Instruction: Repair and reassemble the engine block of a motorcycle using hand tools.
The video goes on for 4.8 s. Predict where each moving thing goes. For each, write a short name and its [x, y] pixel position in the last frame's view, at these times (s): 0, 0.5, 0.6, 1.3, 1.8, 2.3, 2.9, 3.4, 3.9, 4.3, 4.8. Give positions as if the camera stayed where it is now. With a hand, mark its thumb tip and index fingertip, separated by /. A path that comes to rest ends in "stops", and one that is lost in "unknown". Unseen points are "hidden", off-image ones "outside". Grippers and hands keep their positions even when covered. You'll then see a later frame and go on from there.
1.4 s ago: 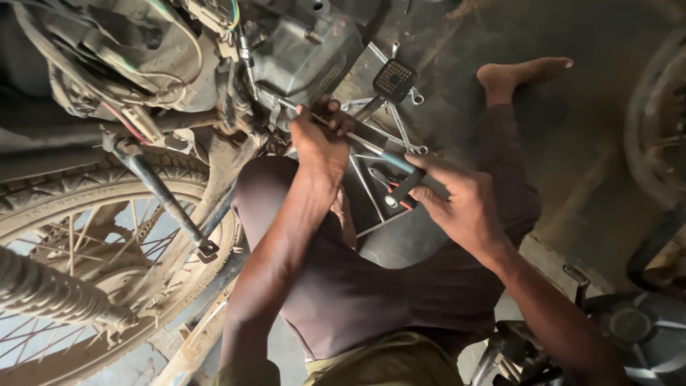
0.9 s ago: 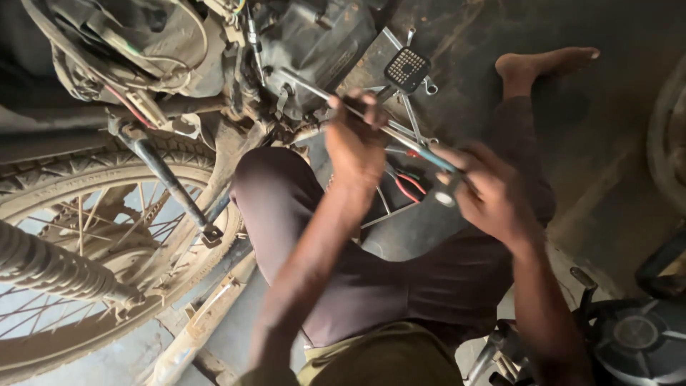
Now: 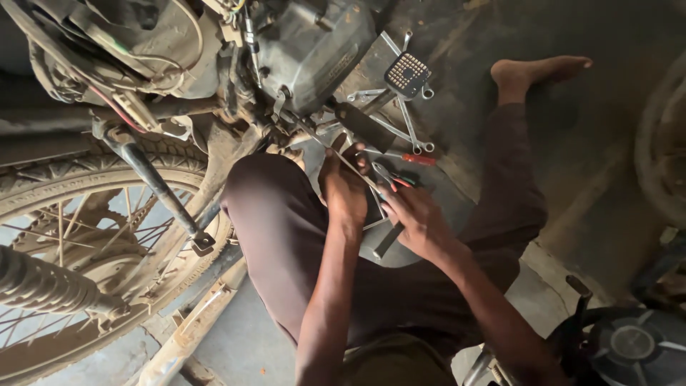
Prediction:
T-handle socket wrench with teal grip: [360, 175] [363, 166] [362, 165] [369, 168] [368, 166] [367, 170] [367, 165] [369, 163] [380, 170] stops
left hand: [328, 150]/[345, 135] [336, 150]/[351, 135] [336, 148]/[350, 135] [338, 147]/[346, 134] [338, 147]/[339, 134] [336, 142]/[334, 130] [336, 136]/[336, 128] [329, 132]/[326, 119] [341, 148]/[347, 132] [323, 123]/[315, 113] [310, 119]/[313, 112]
right hand: [387, 207]/[381, 182] [399, 186]/[388, 176] [413, 178]/[400, 172] [423, 205]/[421, 191] [428, 220]/[422, 211] [421, 208]/[427, 192] [414, 200]/[415, 193] [432, 190]/[414, 196] [438, 211]/[432, 206] [420, 209]/[417, 208] [415, 208]/[416, 194]

